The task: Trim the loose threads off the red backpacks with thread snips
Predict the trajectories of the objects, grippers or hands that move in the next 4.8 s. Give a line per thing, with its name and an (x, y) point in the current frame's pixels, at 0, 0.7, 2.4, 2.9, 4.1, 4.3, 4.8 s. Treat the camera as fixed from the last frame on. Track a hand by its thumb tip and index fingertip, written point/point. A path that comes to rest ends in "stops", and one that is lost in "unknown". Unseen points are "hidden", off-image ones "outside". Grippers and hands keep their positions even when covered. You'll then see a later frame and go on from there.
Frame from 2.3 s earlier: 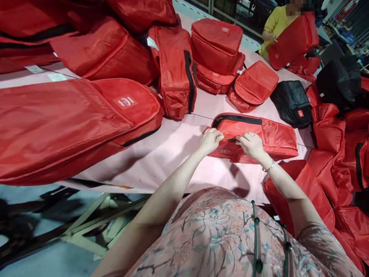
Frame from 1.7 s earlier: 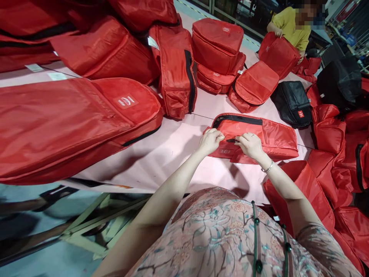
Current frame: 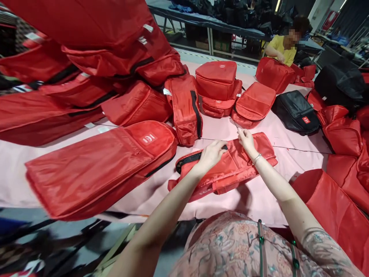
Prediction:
black thread snips: (238, 127) (231, 144) (282, 137) (282, 157) (277, 170) (276, 163) (270, 162)
left hand: (225, 149)/(227, 145) (217, 144)/(219, 146) unknown
right hand: (237, 129)/(238, 137) (231, 145)/(234, 145) (282, 140)/(281, 143) (286, 160)/(282, 161) (280, 168)/(276, 173) (279, 161)/(274, 167) (266, 162)/(267, 164)

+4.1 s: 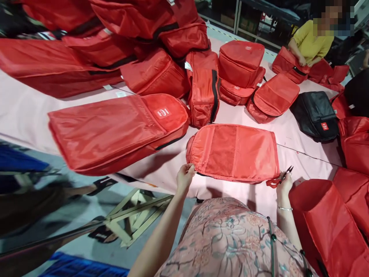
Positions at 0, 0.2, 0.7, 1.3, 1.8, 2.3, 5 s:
black thread snips: (287, 173) (287, 166) (280, 163) (293, 150) (254, 161) (233, 149) (314, 172)
red backpack with black zipper: (234, 154) (233, 153) (234, 154) (245, 159) (247, 158) (246, 160) hidden
red backpack with white logo: (329, 227) (329, 227) (329, 227) (329, 227) (329, 227) (329, 227) (340, 236)
left hand: (194, 165)/(193, 166) (195, 160)/(195, 162) (210, 162)/(210, 156) (224, 158)/(224, 159) (223, 138)/(224, 140) (225, 139)/(224, 138) unknown
right hand: (290, 171)/(284, 176) (291, 165)/(284, 169) (277, 163)/(276, 164) (291, 151)/(291, 150) (251, 161)/(252, 160) (230, 149)/(232, 148) (314, 179)/(323, 176)

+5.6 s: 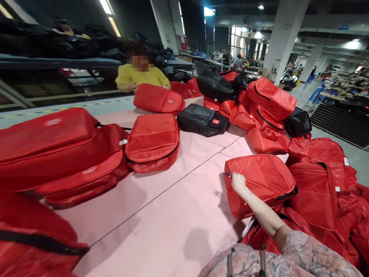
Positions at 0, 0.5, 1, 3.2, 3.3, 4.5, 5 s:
black thread snips: (229, 175) (177, 266) (200, 255) (205, 193) (200, 184) (219, 196) (209, 208)
red backpack with white logo: (259, 183) (171, 214) (156, 238) (159, 241) (163, 239) (167, 234) (166, 233)
right hand: (236, 175)/(234, 176) (183, 251)/(168, 257) (206, 242)/(183, 264) (202, 198)/(208, 196) (196, 192)/(200, 193) (212, 202)/(215, 203) unknown

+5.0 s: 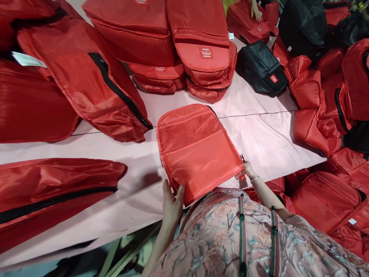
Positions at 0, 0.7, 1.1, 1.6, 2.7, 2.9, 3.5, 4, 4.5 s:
black thread snips: (236, 157) (214, 169) (219, 171) (236, 144) (235, 174) (235, 182) (225, 180) (228, 180) (229, 181)
red backpack with white logo: (198, 152) (194, 153) (191, 151) (201, 141) (202, 137) (200, 138) (203, 139) stops
left hand: (184, 185)/(173, 178) (173, 180)/(180, 179) (168, 178)/(177, 172) (202, 173)/(202, 174) (218, 176)/(221, 174) (217, 176)/(218, 175) stops

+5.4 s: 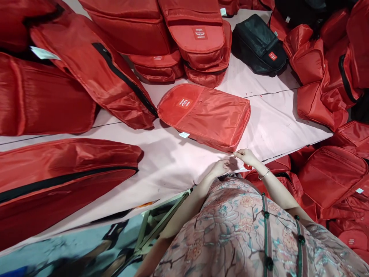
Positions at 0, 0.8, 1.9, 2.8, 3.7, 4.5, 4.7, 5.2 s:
black thread snips: (234, 155) (235, 154) (232, 153) (230, 150) (237, 156) (253, 159) (230, 167) (223, 169)
red backpack with white logo: (206, 117) (206, 116) (205, 117) (206, 116) (210, 119) (229, 129) stops
left hand: (233, 162)/(231, 160) (223, 149)/(224, 147) (222, 145)/(222, 149) (221, 146)/(222, 148) (196, 141)/(194, 128) (207, 158)/(209, 157) (218, 167)/(217, 164) (215, 162)/(217, 164)
right hand: (233, 153)/(236, 160) (237, 155)/(235, 159) (235, 154)/(233, 156) (231, 153)/(234, 154) (238, 159)/(236, 158) (251, 161)/(249, 158) (231, 171)/(231, 169) (224, 172)/(226, 171)

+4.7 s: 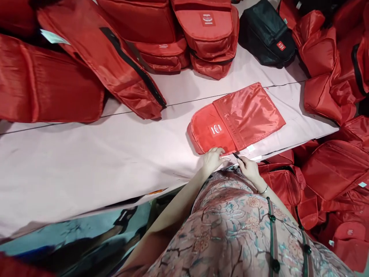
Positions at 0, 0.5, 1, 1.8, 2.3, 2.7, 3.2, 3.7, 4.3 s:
black thread snips: (238, 157) (230, 158) (234, 158) (231, 157) (229, 158) (224, 159) (221, 158) (215, 158) (220, 158)
left hand: (226, 156)/(224, 154) (223, 152)/(224, 154) (224, 152)/(225, 155) (210, 157)/(211, 152) (217, 156)/(216, 156) (216, 153)/(216, 155) (212, 149)/(212, 151) (209, 148)/(209, 150) (204, 151)/(205, 155)
right hand: (239, 160)/(238, 159) (232, 161)/(233, 161) (234, 161)/(237, 159) (232, 160)/(231, 159) (229, 160)/(229, 159) (224, 161)/(227, 161) (221, 159)/(223, 159) (214, 161)/(219, 160) (219, 160)/(221, 158)

